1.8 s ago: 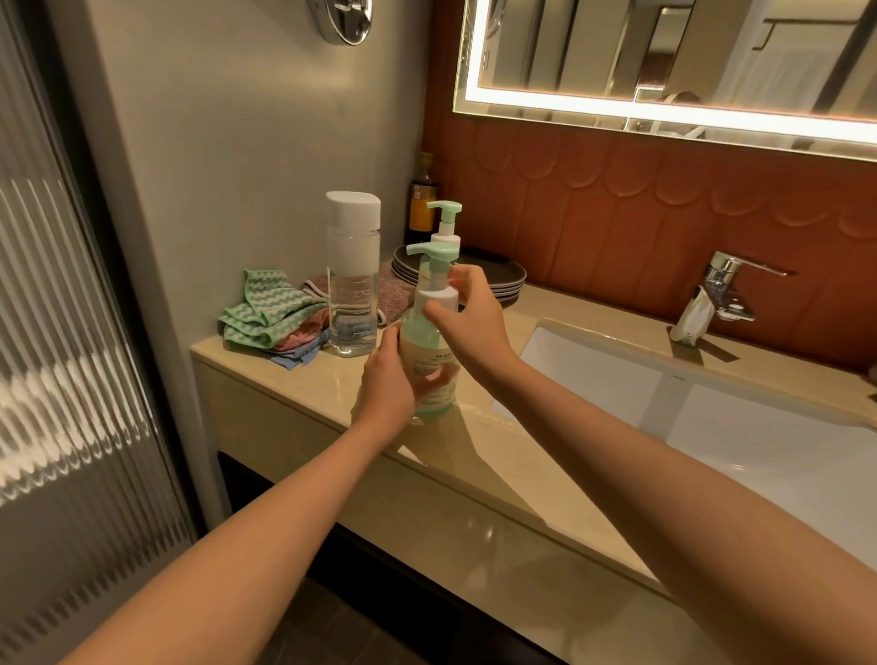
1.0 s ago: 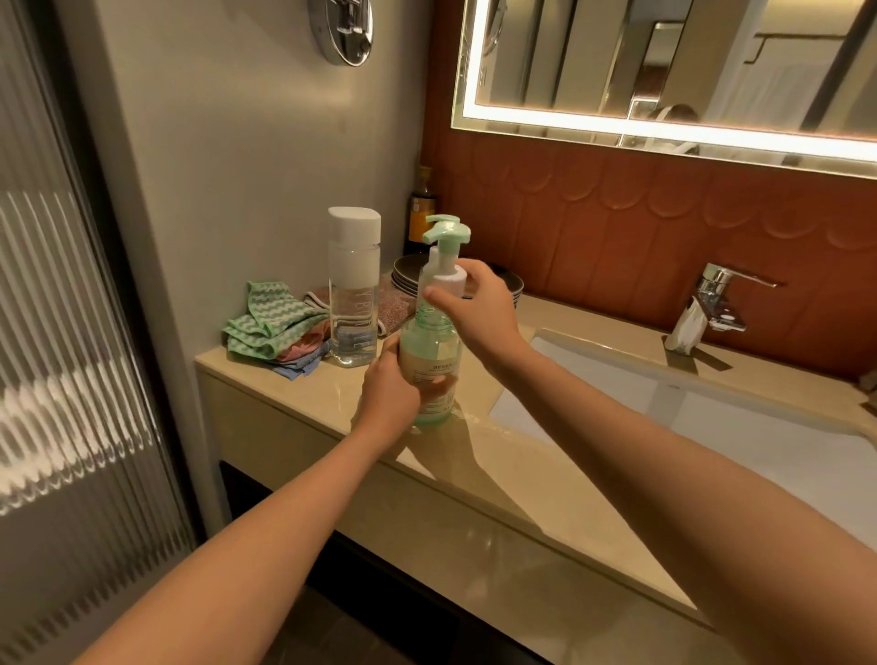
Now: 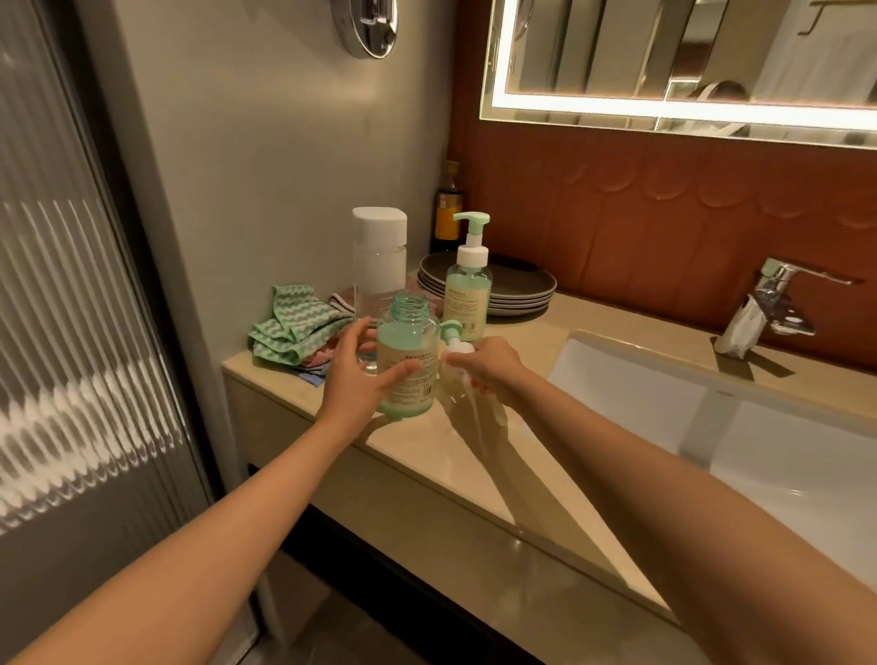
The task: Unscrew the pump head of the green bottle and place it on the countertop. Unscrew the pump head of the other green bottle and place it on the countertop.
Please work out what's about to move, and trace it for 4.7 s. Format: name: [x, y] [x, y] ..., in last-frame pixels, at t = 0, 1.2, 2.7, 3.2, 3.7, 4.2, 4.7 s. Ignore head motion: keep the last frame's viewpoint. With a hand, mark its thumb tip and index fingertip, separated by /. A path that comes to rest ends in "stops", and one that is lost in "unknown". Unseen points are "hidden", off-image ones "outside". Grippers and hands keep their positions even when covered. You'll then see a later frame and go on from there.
green and white pump head: [458, 348] [440, 367] stops
green soap bottle: [466, 302] [482, 288] [525, 396] stops
green and white pump head: [473, 241] [488, 243] [543, 306] stops
left hand: [420, 362]/[377, 319] [504, 301]/[450, 279] [535, 386]/[495, 342] [539, 386]/[503, 344] [545, 389]/[500, 344] [552, 387]/[505, 345] [543, 386]/[498, 342]
right hand: [441, 355]/[459, 355] [545, 297]/[544, 304] [506, 320]/[524, 300] [511, 322]/[525, 290] [522, 312]/[536, 285] [511, 318]/[531, 288] [502, 312]/[533, 287]

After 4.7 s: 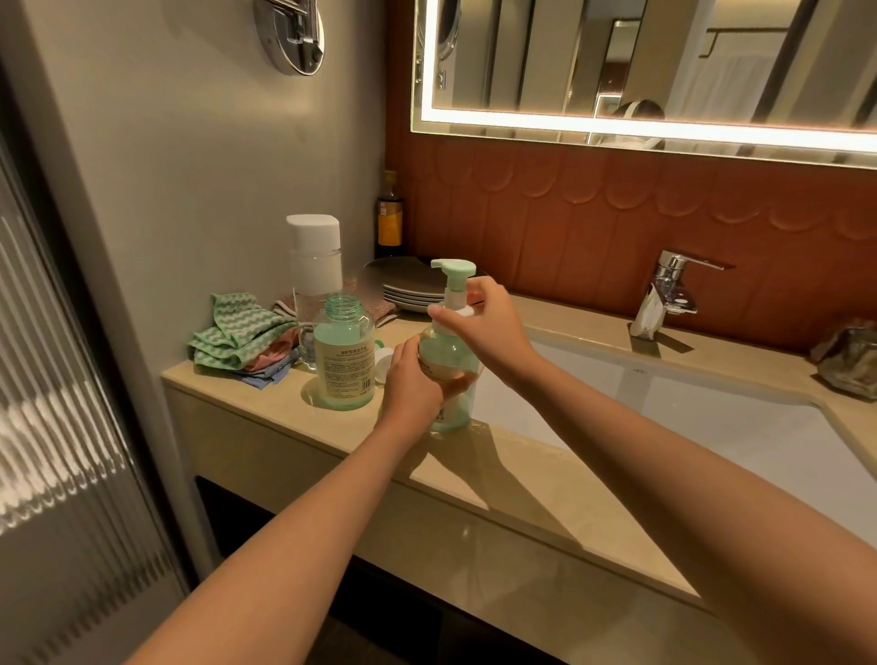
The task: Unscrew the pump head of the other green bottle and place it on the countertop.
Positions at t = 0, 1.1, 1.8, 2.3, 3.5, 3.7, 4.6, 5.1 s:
right hand: [427, 303]/[457, 281] [432, 313]/[461, 290] [446, 310]/[460, 283] [445, 306]/[459, 285] [426, 309]/[456, 283] [443, 306]/[453, 282] [437, 309]/[458, 285] [444, 305]/[460, 280]

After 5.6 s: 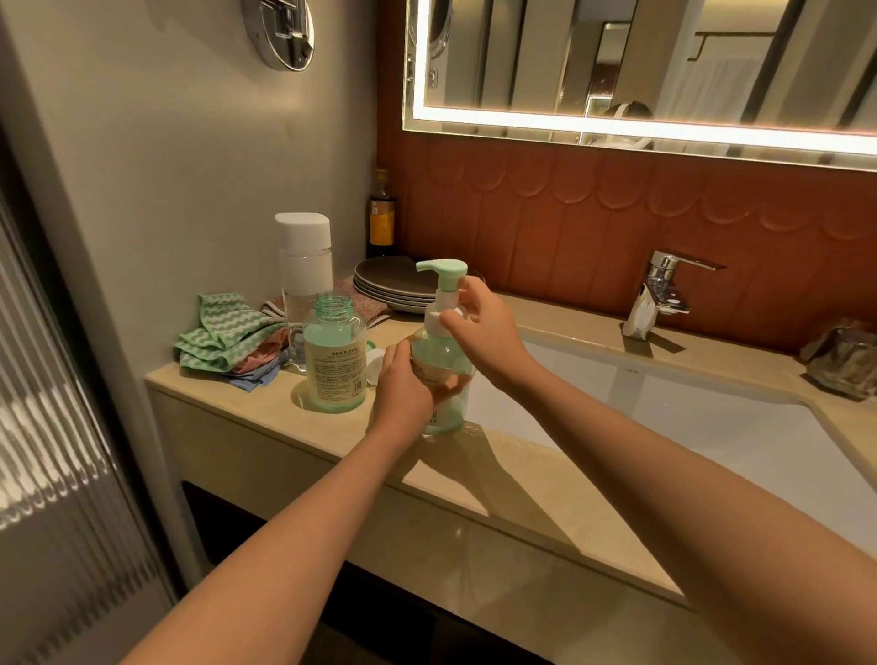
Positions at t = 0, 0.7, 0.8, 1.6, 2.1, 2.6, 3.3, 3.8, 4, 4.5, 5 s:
right hand: [434, 306]/[444, 279] [421, 309]/[450, 283] [429, 312]/[446, 282] [419, 304]/[455, 277] [424, 314]/[456, 282] [423, 311]/[464, 271] [436, 317]/[459, 272] [433, 321]/[460, 274] stops

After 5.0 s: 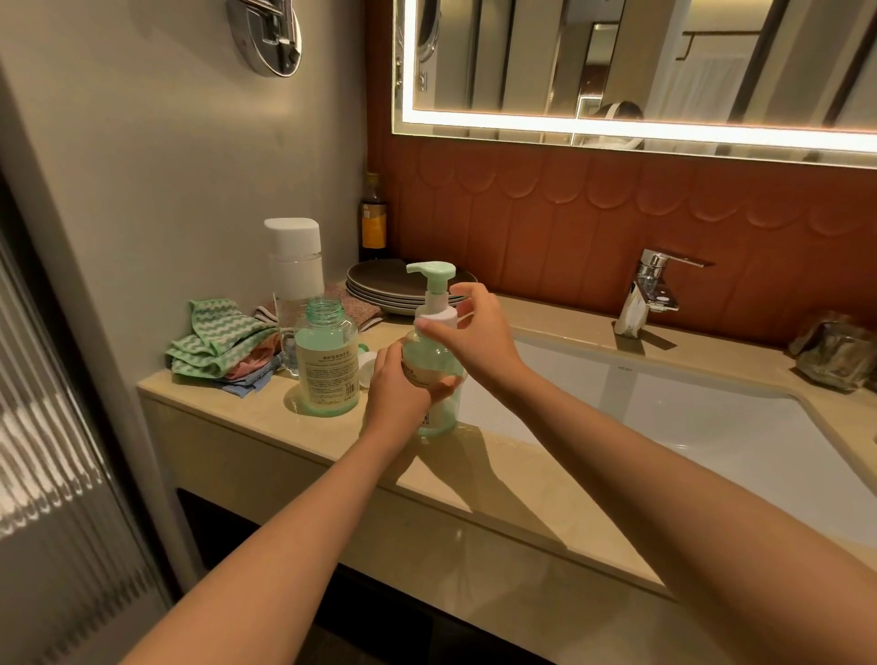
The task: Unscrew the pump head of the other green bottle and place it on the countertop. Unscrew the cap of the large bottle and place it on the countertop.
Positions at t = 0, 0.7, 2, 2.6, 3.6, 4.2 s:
green soap bottle: [433, 378] [433, 378] [414, 318] [408, 325] stops
green and white pump head: [436, 296] [436, 291] [445, 326] hidden hidden [428, 335]
large clear bottle: [296, 291] [296, 291] [296, 291] [296, 291] [277, 276] [356, 238]
white bottle cap: [292, 234] [292, 234] [292, 234] [292, 234] [273, 186] [350, 90]
left hand: [454, 373]/[413, 336] [455, 373]/[414, 334] [440, 313]/[377, 274] [327, 256]/[299, 230] [293, 238]/[268, 221] [378, 173]/[349, 150]
right hand: [415, 313]/[450, 282] [422, 310]/[446, 279] [454, 314]/[455, 338] [401, 252]/[398, 265] [297, 182]/[296, 202] [390, 74]/[387, 117]

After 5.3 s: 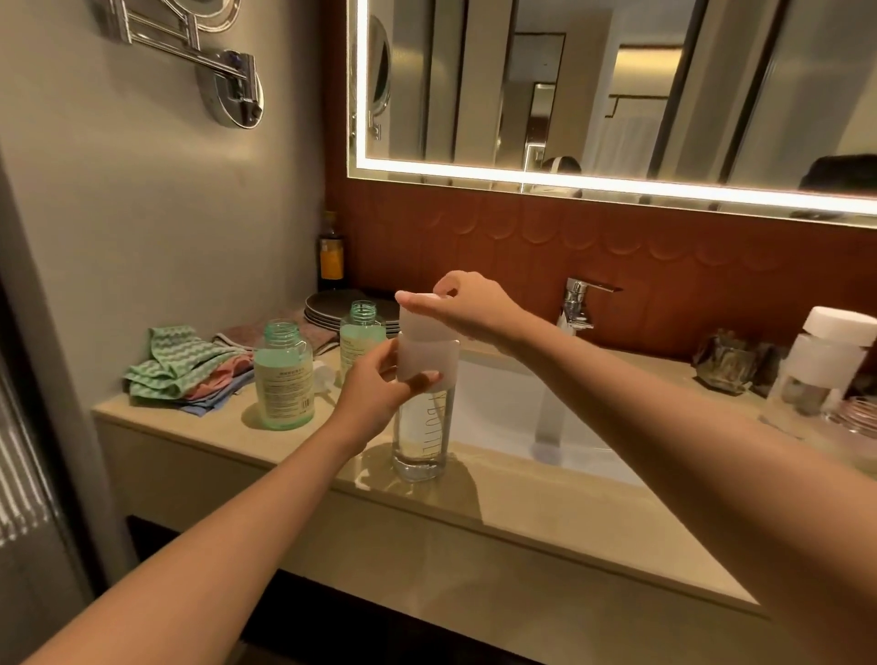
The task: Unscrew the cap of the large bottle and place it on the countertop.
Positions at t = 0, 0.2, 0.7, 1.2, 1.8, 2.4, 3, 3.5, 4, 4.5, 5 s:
right hand: [395, 289]/[430, 312] [410, 304]/[416, 282] [402, 323]/[407, 294] [397, 318]/[404, 289] [389, 306]/[406, 267] [381, 299]/[411, 274] [384, 296]/[426, 291] [377, 289]/[419, 277] [381, 285]/[412, 270] [380, 290]/[404, 273] [377, 289]/[414, 263]

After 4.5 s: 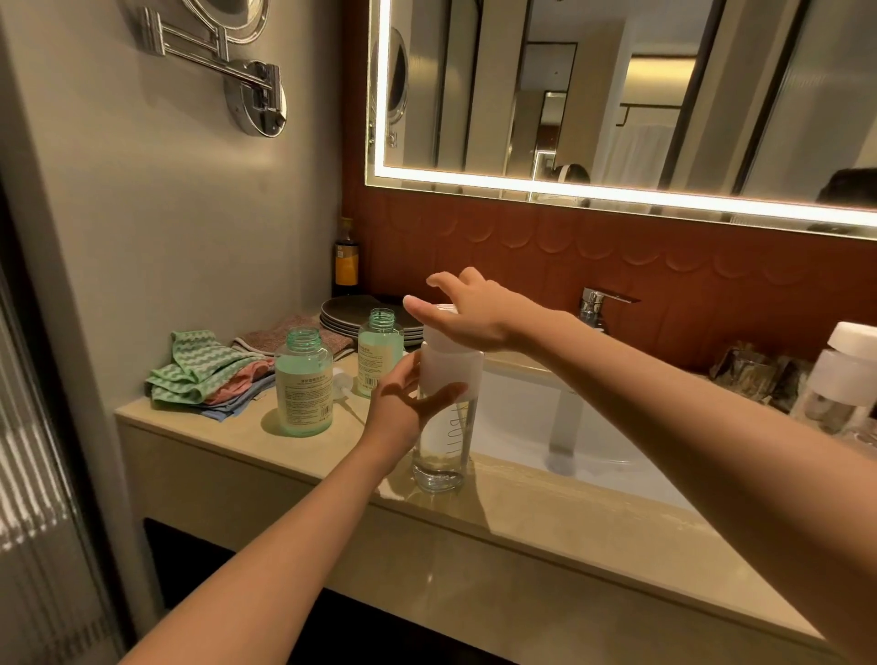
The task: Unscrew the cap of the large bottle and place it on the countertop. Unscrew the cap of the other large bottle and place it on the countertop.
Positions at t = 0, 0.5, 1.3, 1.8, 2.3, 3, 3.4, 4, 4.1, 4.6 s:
large clear bottle: [447, 417] [446, 417] [377, 384] stops
white bottle cap: [448, 326] [447, 325] [441, 416] [424, 458] stops
large clear bottle with white cap: [840, 380] [840, 380] [840, 380] [840, 380] [840, 380] [867, 386] [859, 384] [789, 401] [772, 417] [717, 450]
left hand: [464, 383]/[439, 350] [463, 383]/[437, 348] [395, 356]/[368, 326] [370, 366]/[336, 346] [582, 392]/[562, 370] [841, 399]/[791, 364] [845, 411]/[822, 378] [737, 419]/[707, 377] [715, 435]/[688, 388] [672, 460]/[642, 405]
right hand: [406, 301]/[428, 282] [404, 299]/[438, 274] [414, 423]/[446, 398] [420, 439]/[446, 406] [622, 403]/[635, 385] [859, 329]/outside [845, 328]/[867, 325] [730, 313]/[752, 311] [710, 328]/[734, 322] [670, 342]/[690, 332]

